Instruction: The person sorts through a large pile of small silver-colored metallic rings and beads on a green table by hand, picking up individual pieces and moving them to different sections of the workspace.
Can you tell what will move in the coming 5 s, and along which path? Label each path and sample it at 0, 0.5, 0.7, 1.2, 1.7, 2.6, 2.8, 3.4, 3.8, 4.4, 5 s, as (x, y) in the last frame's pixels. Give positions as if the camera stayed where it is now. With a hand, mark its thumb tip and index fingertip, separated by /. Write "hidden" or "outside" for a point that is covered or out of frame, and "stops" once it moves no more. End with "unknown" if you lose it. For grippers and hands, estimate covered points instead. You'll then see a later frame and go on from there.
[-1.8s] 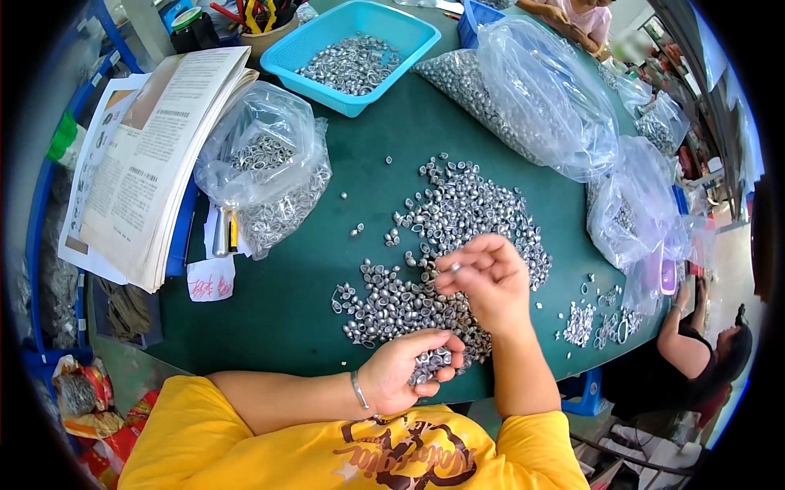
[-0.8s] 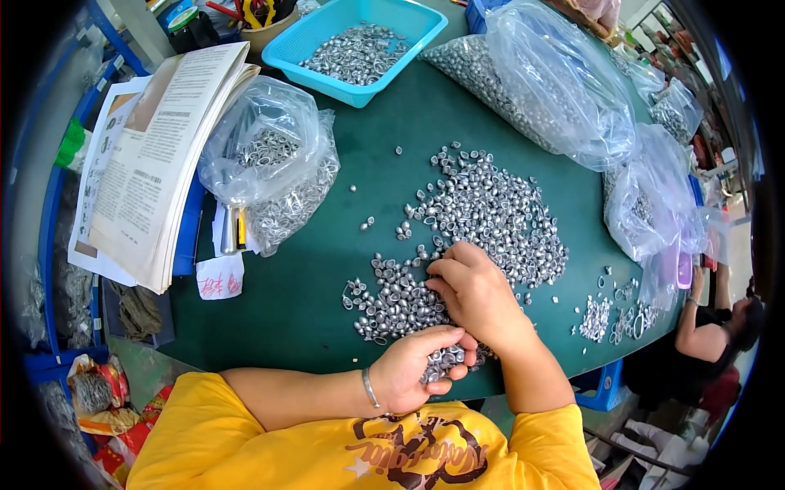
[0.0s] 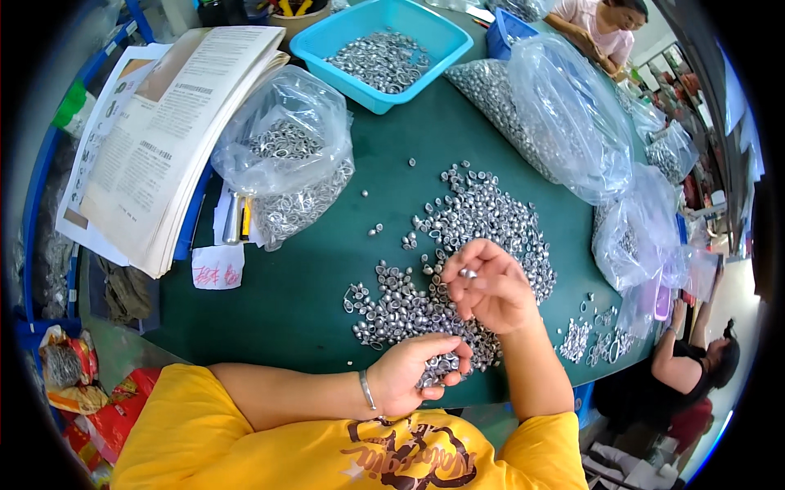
silver bead: hidden hidden hidden hidden hidden hidden (419, 283) (463, 282) hidden hidden hidden
right hand: (466, 278)/(461, 273) (445, 265)/(441, 258) (462, 262)/(451, 259) (481, 270)/(468, 268) (431, 295)/(432, 288) (423, 283)/(424, 279) (430, 282)/(429, 277) (464, 270)/(460, 280) (408, 272)/(404, 264) (400, 273)/(397, 267) (435, 278)/(428, 280)

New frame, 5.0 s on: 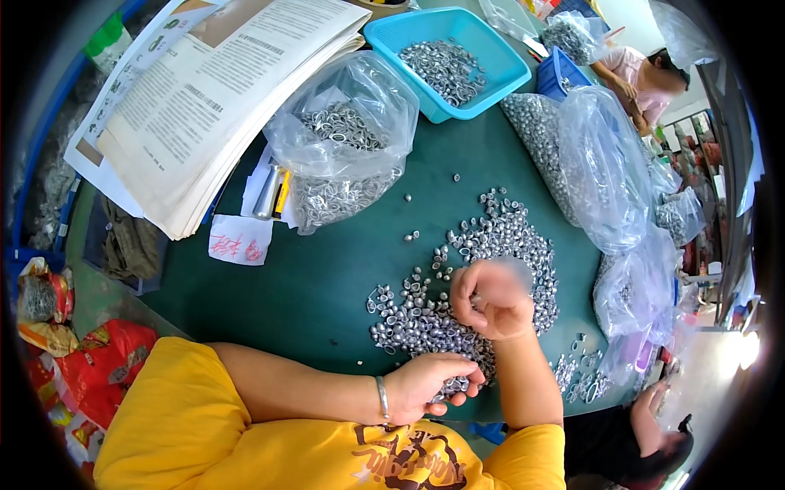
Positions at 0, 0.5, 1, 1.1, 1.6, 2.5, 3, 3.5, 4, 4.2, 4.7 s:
handful of silver beads: (453, 387) (448, 388) (443, 377) (442, 376) (440, 329) hidden hidden hidden hidden hidden hidden
pile of silver beads: (472, 269) (472, 269) (472, 269) (472, 269) (472, 269) (472, 269) (470, 280) (481, 285) (491, 281) stops
silver bead: hidden hidden hidden (417, 288) (507, 326) hidden hidden hidden hidden hidden hidden
left hand: (472, 363)/(477, 379) (469, 363)/(475, 376) (463, 353)/(471, 369) (461, 349)/(469, 366) (454, 286)/(467, 301) (516, 309)/(516, 304) (439, 392)/(475, 367) (473, 316)/(499, 291) (503, 393)/(520, 385) (495, 375)/(506, 368) (483, 375)/(491, 373)
right hand: (465, 295)/(459, 296) (423, 289)/(421, 281) (417, 289)/(416, 280) (427, 293)/(424, 285) (516, 321)/(505, 318) (652, 188)/(645, 182) (541, 390)/(540, 378) (505, 368)/(513, 364) (514, 387)/(511, 380) (519, 382)/(520, 378) (516, 378)/(516, 375)

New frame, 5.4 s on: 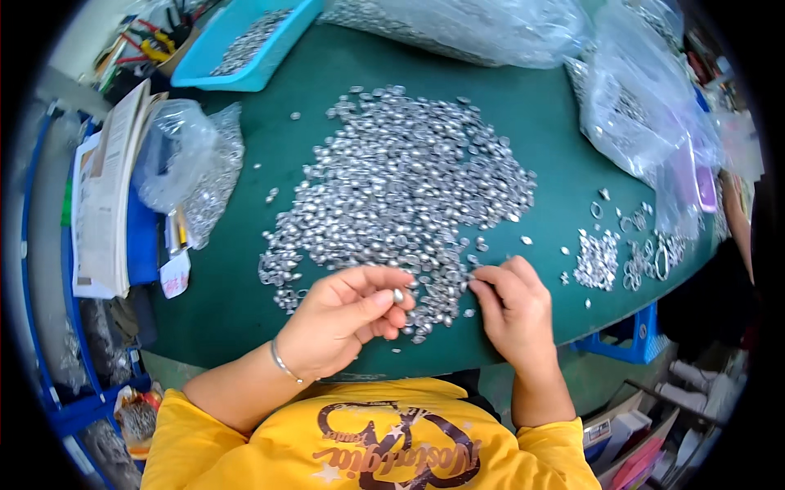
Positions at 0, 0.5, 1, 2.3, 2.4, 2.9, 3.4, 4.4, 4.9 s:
silver bead: (397, 295) (368, 308) hidden hidden hidden hidden hidden hidden hidden
silver bead: (470, 278) (500, 287) hidden hidden hidden hidden hidden hidden hidden
silver bead: hidden hidden hidden hidden hidden hidden hidden (337, 238) (338, 268)
left hand: (389, 295)/(406, 281) (349, 297)/(367, 293) (334, 263)/(331, 256) (337, 248)/(348, 238) (336, 250)/(349, 239) (325, 252)/(331, 247) (325, 222)/(324, 216) (320, 237)/(333, 220) (325, 260)/(340, 256)
right hand: (483, 282)/(485, 276) (509, 285)/(499, 282) (393, 245)/(396, 241) (415, 240)/(413, 236) (411, 245)/(407, 240) (444, 216)/(444, 221) (395, 214)/(402, 209) (389, 230)/(392, 230) (425, 193)/(410, 190)

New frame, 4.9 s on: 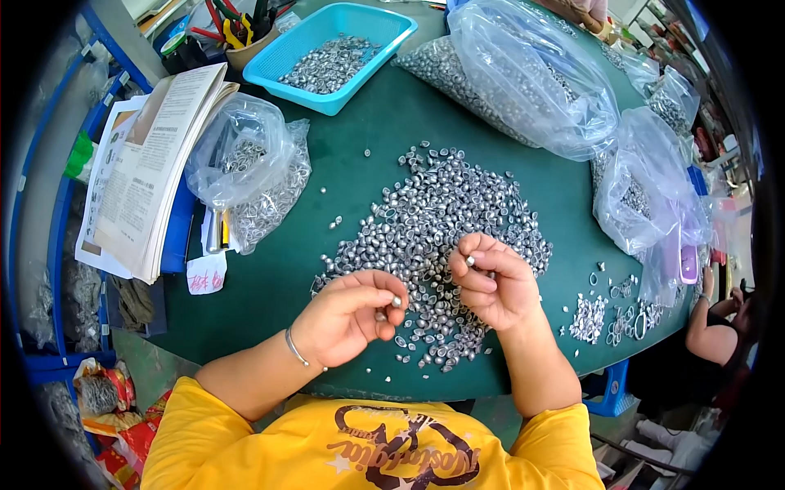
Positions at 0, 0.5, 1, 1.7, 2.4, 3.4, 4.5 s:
small handful of silver beads: hidden (391, 375) (409, 398) (405, 397) (406, 393) (408, 392) (392, 373)
left hand: (385, 292)/(399, 291) (407, 336)/(418, 365) (429, 376)/(433, 399) (426, 371)/(432, 395) (426, 369)/(432, 393) (427, 366)/(435, 390) (402, 337)/(422, 362)
right hand: (478, 251)/(469, 247) (399, 341)/(390, 337) (364, 301)/(349, 287) (387, 302)/(374, 292) (366, 308)/(341, 301) (357, 309)/(349, 304) (392, 302)/(378, 303)

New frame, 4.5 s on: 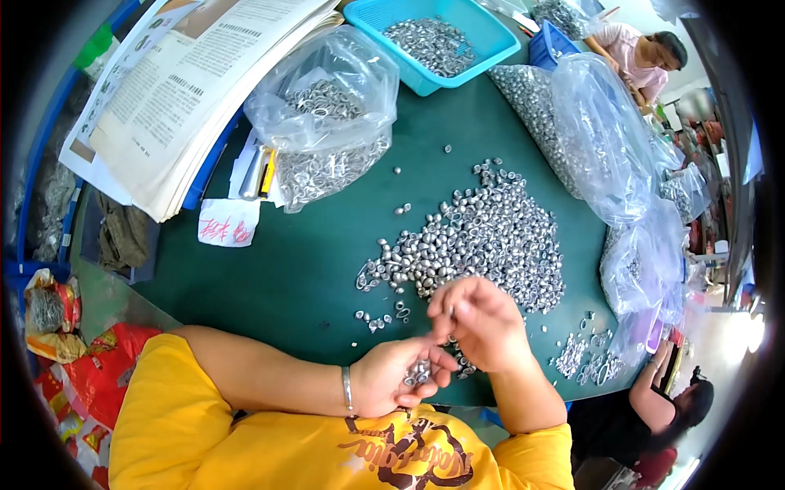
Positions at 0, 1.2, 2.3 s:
left hand: (435, 341)/(450, 368) (443, 361)/(451, 377) (446, 364)/(452, 380)
right hand: (456, 310)/(442, 308) (418, 299)/(400, 279) (448, 310)/(447, 297)

